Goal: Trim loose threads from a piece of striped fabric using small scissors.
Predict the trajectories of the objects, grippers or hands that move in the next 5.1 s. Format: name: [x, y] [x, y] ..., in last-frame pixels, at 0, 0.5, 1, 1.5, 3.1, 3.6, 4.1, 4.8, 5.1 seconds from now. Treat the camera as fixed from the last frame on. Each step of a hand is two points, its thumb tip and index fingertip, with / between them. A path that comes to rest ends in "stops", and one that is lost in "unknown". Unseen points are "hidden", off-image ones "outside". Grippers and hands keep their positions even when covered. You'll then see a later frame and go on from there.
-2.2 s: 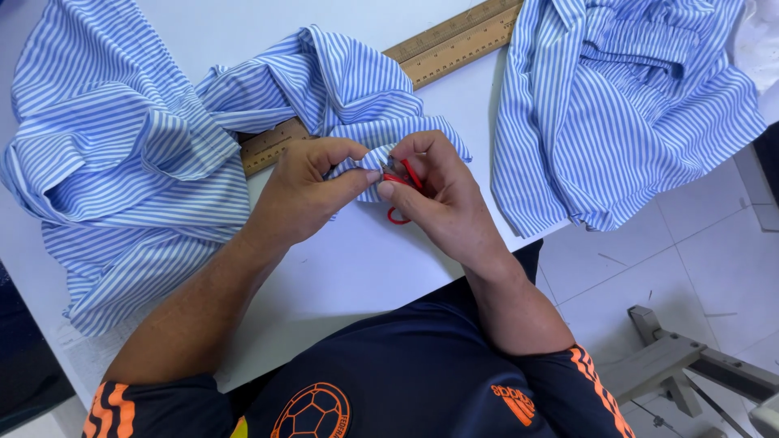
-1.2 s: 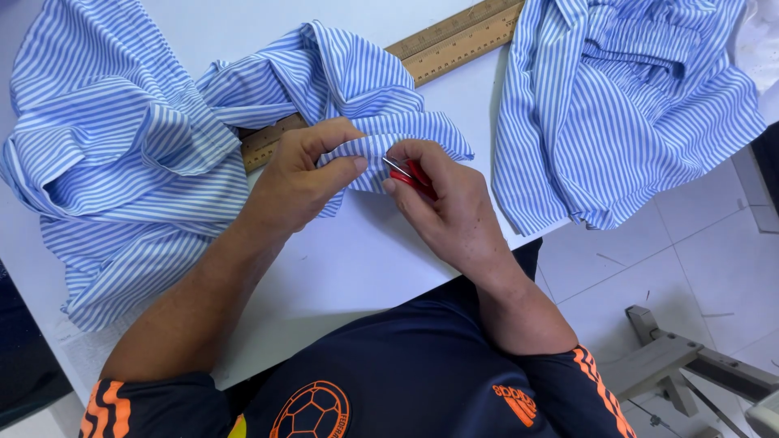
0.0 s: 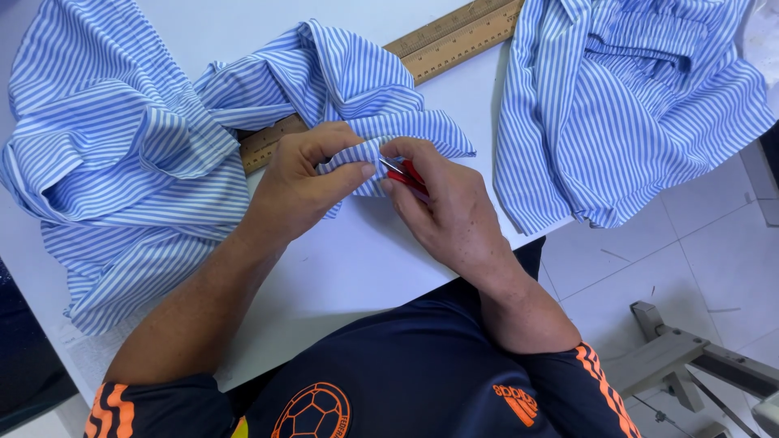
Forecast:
red thread scissors: [405, 175] [406, 174] [405, 175] [394, 178] hidden hidden hidden [410, 209] [413, 173]
blue and white striped garment: [329, 96] [329, 95] [328, 97] [328, 92] [313, 95] [307, 91] [309, 91] [314, 102] [315, 100]
left hand: [369, 167]/[382, 165] [369, 165]/[382, 165] [373, 166]/[383, 173] [378, 173]/[377, 187] [346, 148]/[361, 145] [346, 146]/[359, 141] [353, 155]/[362, 147] [328, 158]/[320, 157] [329, 175]/[330, 169]
right hand: [391, 179]/[384, 144] [392, 177]/[386, 143] [388, 180]/[388, 147] [397, 181]/[386, 123] unknown

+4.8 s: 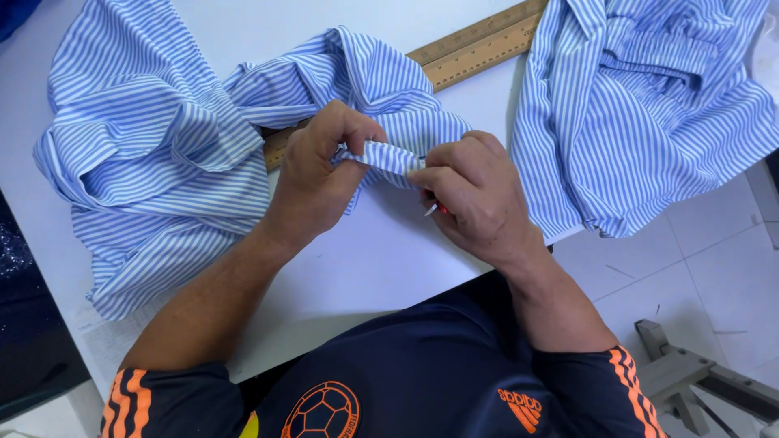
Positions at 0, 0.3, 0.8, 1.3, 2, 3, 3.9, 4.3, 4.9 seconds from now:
red thread scissors: [438, 208] [444, 172] [435, 158] [464, 139] [440, 144] [430, 167] [444, 205] [443, 221] [446, 218]
blue and white striped garment: [352, 101] [353, 99] [348, 99] [355, 99] [352, 98] [350, 101] [381, 124] [406, 109] [410, 121]
left hand: [360, 156]/[355, 154] [359, 172]/[363, 166] [361, 172]/[360, 172] [378, 170]/[369, 181] [394, 162]/[398, 174] [391, 159]/[390, 167] [387, 39]/[388, 61] outside outside
right hand: [422, 173]/[416, 174] [410, 154]/[397, 144] [419, 150]/[410, 146] [431, 130]/[433, 137] [406, 155]/[401, 138] [425, 182]/[405, 142] [418, 207]/[429, 201] [426, 219]/[439, 215] [431, 214]/[437, 205]

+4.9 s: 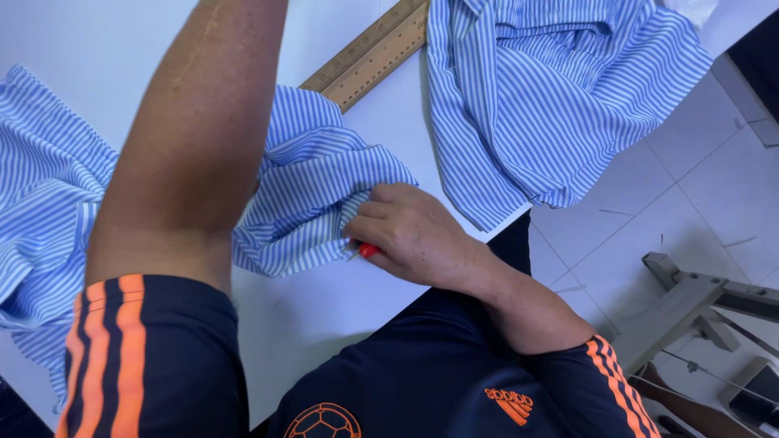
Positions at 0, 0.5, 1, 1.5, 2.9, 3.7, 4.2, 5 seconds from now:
red thread scissors: [366, 249] [360, 182] [332, 166] [314, 172] [310, 224] [312, 225] [311, 228] [330, 223]
blue and white striped garment: [302, 164] [237, 157] [200, 172] [200, 178] [220, 173] [221, 172] [224, 172] [231, 170]
left hand: [385, 26]/[358, 4] [317, 230]/[301, 175] [265, 205]/[276, 215] [266, 220]/[270, 229] [267, 210]/[283, 213] [275, 222]/[283, 216] [277, 221]/[283, 220] [280, 218]/[288, 209]
right hand: [351, 249]/[354, 239] [330, 196]/[334, 191] [311, 183]/[280, 145] [289, 186]/[257, 140] [309, 234]/[289, 212] [302, 232]/[292, 202] [304, 233]/[290, 202] [323, 226]/[312, 203]

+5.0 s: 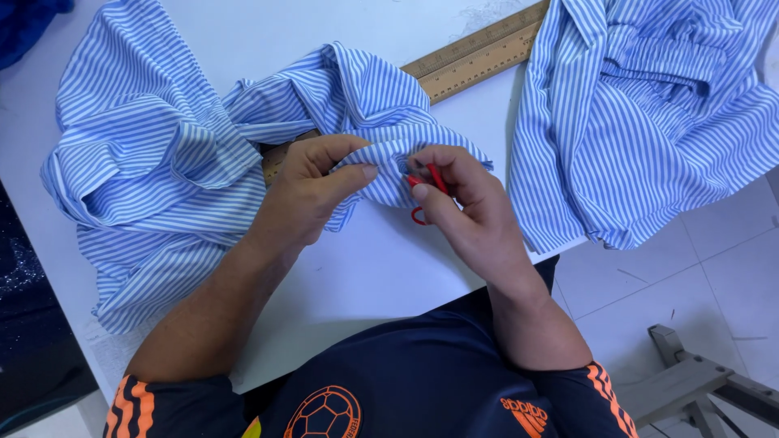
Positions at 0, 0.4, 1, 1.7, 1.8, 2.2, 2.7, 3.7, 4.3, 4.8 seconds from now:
red thread scissors: [427, 185] [425, 182] [423, 178] [419, 184] [422, 194] [421, 195] [456, 176] [507, 80] [495, 84] [483, 89]
left hand: [376, 171]/[388, 164] [370, 174]/[391, 159] [378, 184]/[396, 171] [375, 180]/[383, 193] [377, 181]/[384, 192] [381, 181]/[385, 193] [385, 183]/[405, 178] [369, 147]/[378, 146] [368, 156]/[371, 158] [365, 146]/[371, 152]
right hand: [420, 186]/[414, 162] [413, 188]/[405, 157] [414, 186]/[405, 156] [410, 189]/[411, 152] [412, 190]/[413, 153] [407, 200]/[414, 161] [429, 179]/[441, 156] [469, 75]/[478, 90] [467, 13]/[478, 8] [430, 106]/[419, 91]

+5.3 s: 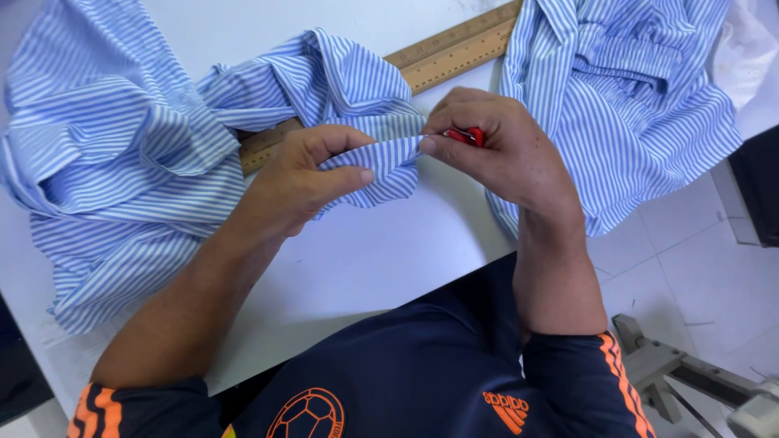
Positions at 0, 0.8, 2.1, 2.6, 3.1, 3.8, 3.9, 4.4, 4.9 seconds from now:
red thread scissors: [464, 136] [417, 192] [414, 182] [411, 183] [414, 199] [408, 195] [409, 208] [416, 202] [428, 188]
left hand: [375, 175]/[384, 161] [384, 172]/[389, 170] [383, 170]/[393, 166] [382, 175]/[387, 177] [383, 180]/[392, 182] [377, 179]/[382, 184] [376, 176]/[384, 182] [378, 178]/[387, 183] [372, 177]/[395, 169]
right hand: [417, 144]/[422, 146] [400, 196]/[410, 183] [394, 187]/[396, 166] [394, 188]/[406, 162] [415, 180]/[398, 170] [401, 187]/[404, 166] [402, 184]/[405, 164] [408, 190]/[412, 171] [408, 190]/[408, 168]

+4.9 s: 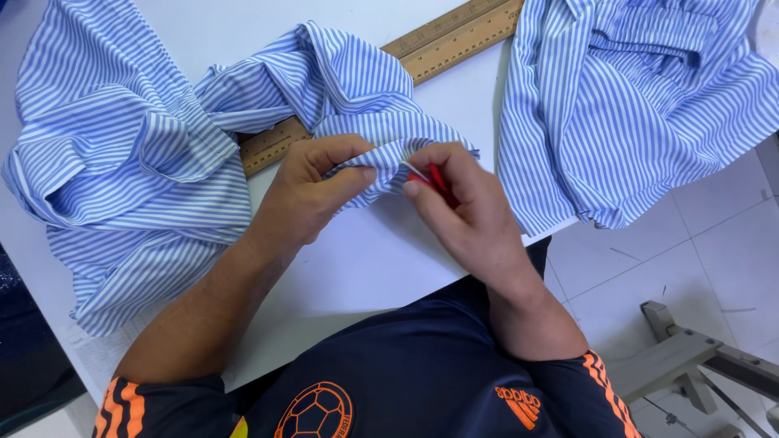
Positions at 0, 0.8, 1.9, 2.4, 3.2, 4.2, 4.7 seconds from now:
red thread scissors: [428, 180] [425, 183] [417, 172] [426, 184] [420, 183] [427, 185] [427, 207]
left hand: [372, 171]/[394, 162] [385, 173]/[395, 167] [382, 172]/[383, 175] [381, 171]/[394, 163] [383, 173]/[394, 166] [396, 178]/[397, 180] [390, 178]/[389, 179]

